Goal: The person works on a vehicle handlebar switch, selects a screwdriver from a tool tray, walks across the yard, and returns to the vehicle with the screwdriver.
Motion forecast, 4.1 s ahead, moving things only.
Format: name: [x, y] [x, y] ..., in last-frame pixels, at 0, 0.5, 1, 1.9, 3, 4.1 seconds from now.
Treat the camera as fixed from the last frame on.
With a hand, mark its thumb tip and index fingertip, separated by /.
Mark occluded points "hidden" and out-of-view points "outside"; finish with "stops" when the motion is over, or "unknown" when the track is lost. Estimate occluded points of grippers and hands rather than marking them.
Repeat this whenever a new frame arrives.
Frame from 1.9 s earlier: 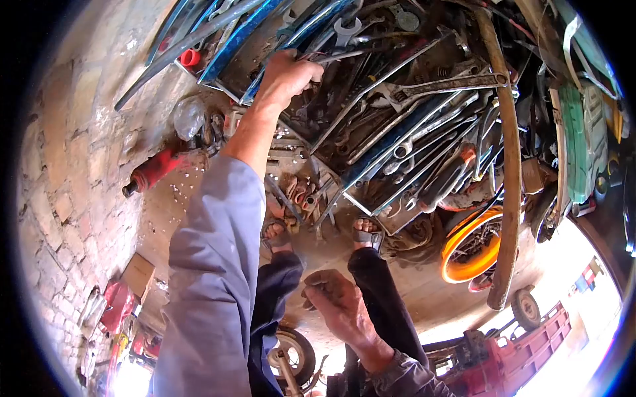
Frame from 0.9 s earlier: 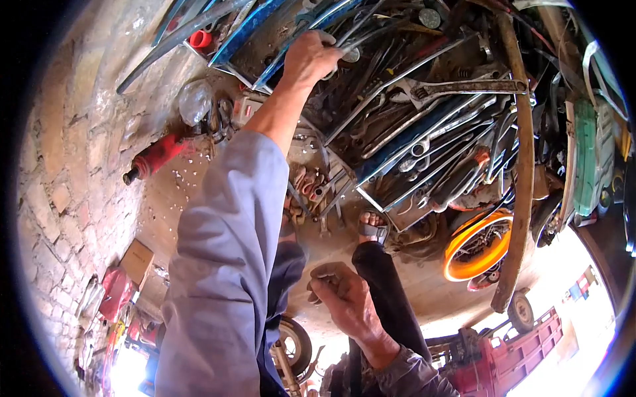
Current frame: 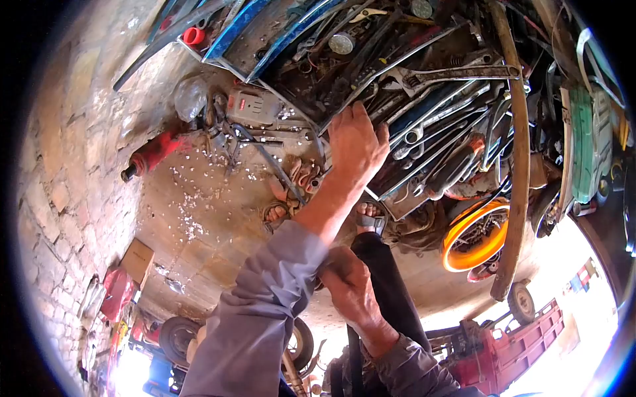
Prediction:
large adjustable wrench: [452, 75] [452, 75] [452, 75] [416, 59] [423, 56] [423, 56]
small dark switch part: [324, 273] [336, 274] [345, 274] hidden hidden hidden
left hand: [381, 123]/[357, 98] [387, 145]/[362, 123] [381, 151]/[370, 128] [403, 88]/[385, 69] [406, 149]/[403, 127] [435, 188]/[441, 165]
right hand: [320, 270]/[321, 264] [326, 280]/[322, 271] [334, 281]/[325, 266] [334, 273]/[334, 272] [332, 272]/[329, 268] [339, 289]/[338, 275]

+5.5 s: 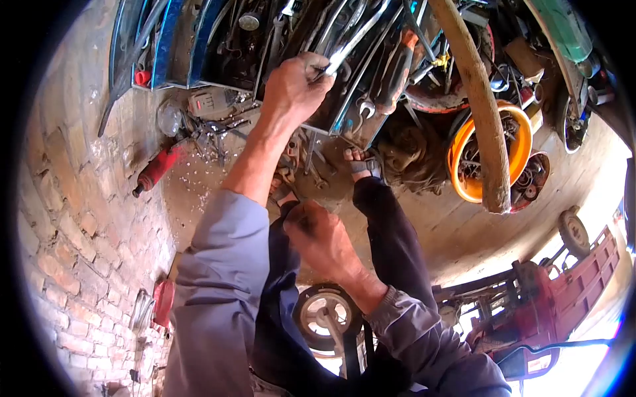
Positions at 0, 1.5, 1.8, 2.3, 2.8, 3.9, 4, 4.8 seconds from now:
green-handled screwdriver: hidden hidden hidden hidden [392, 43] [354, 90] [352, 91] [347, 111]
left hand: [326, 75]/[322, 64] [371, 91]/[376, 72] [361, 103]/[378, 73] [361, 85]/[378, 72] [360, 81]/[359, 58] [314, 148]/[317, 141] [312, 149]/[319, 143] [306, 166]/[314, 160]

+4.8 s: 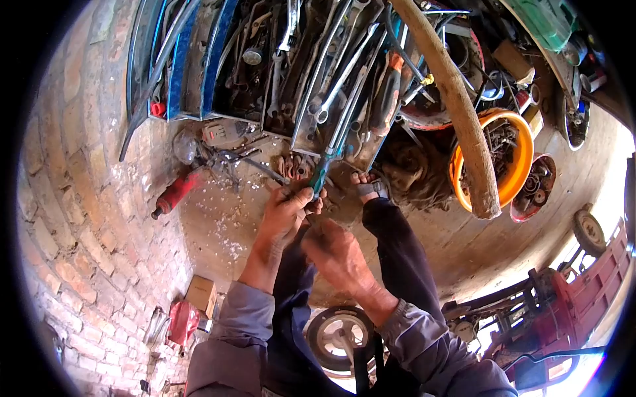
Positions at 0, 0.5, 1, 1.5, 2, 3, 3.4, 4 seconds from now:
green-handled screwdriver: [335, 138] [310, 195] [289, 238] [290, 248] [303, 167] [331, 86] stops
small dark switch part: [318, 238] [325, 237] [310, 257] [311, 264] [324, 251] [364, 317] [402, 382] hidden
left hand: [309, 190]/[318, 184] [302, 252]/[312, 241] [294, 285]/[303, 275] [304, 293]/[300, 280] [309, 210]/[304, 203] [293, 288]/[287, 276] [331, 337]/[329, 320] [300, 388]/[298, 369]
right hand: [309, 243]/[313, 241] [318, 238]/[323, 232] [302, 262]/[308, 256] [300, 270]/[306, 265] [318, 240]/[320, 238] [353, 327]/[358, 318] [395, 387]/[395, 373] unknown

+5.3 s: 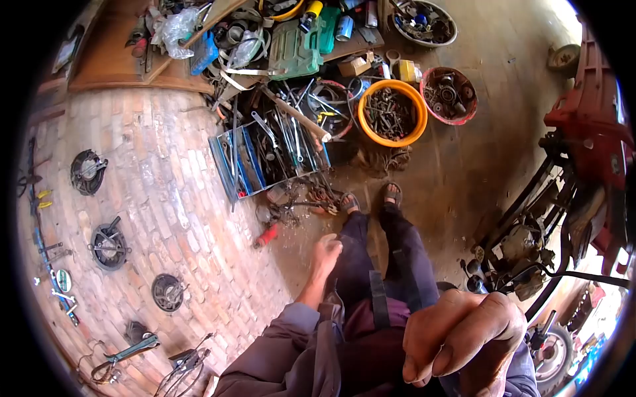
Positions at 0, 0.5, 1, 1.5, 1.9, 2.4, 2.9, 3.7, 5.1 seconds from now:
left hand: [339, 245]/[334, 234] [326, 252]/[322, 242] [318, 252]/[314, 241] [324, 246]/[320, 235] [338, 236]/[334, 226] [344, 227]/[339, 219] [325, 225]/[323, 217] [311, 238]/[307, 231] [314, 254]/[310, 247]
right hand: outside/[452, 366] outside outside/[414, 345] [435, 252]/[433, 245] [463, 234]/[460, 230] [487, 224]/[482, 224] [472, 242]/[467, 242] [461, 217]/[459, 227] [460, 237]/[458, 233]

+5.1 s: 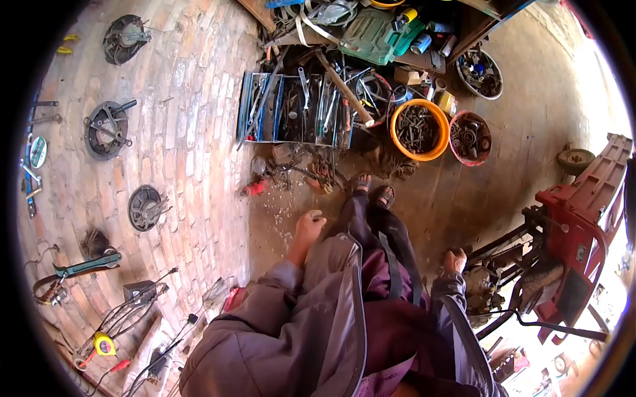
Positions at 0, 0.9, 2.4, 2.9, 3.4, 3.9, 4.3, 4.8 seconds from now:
right hand: [450, 251]/[448, 247] [454, 246]/[448, 247] [488, 257]/[488, 256] [451, 272]/[446, 277] [442, 272]/[439, 276] [442, 278]/[438, 274] [432, 279]/[434, 276] [423, 294]/[424, 292]

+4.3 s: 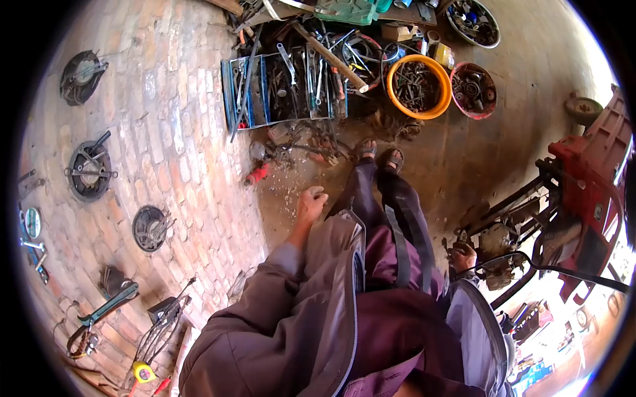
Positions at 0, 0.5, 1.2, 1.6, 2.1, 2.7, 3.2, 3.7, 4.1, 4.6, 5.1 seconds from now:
left hand: [325, 195]/[322, 188] [336, 191]/[332, 182] [383, 176]/[379, 164] [402, 159]/[398, 150] [452, 139]/[446, 130] [514, 107]/[507, 103] [550, 83]/[545, 80] [540, 39]/[534, 36] [550, 13]/[546, 11] [560, 15]/[555, 12] unknown
right hand: [452, 249]/[453, 244] [444, 264]/[445, 260] [461, 261]/[460, 259] [476, 250]/[477, 250] [506, 224]/[507, 225] [563, 165]/[561, 165] [591, 118]/[588, 118] [607, 121]/[604, 120] [606, 114]/[603, 114] [597, 117]/[594, 120] unknown

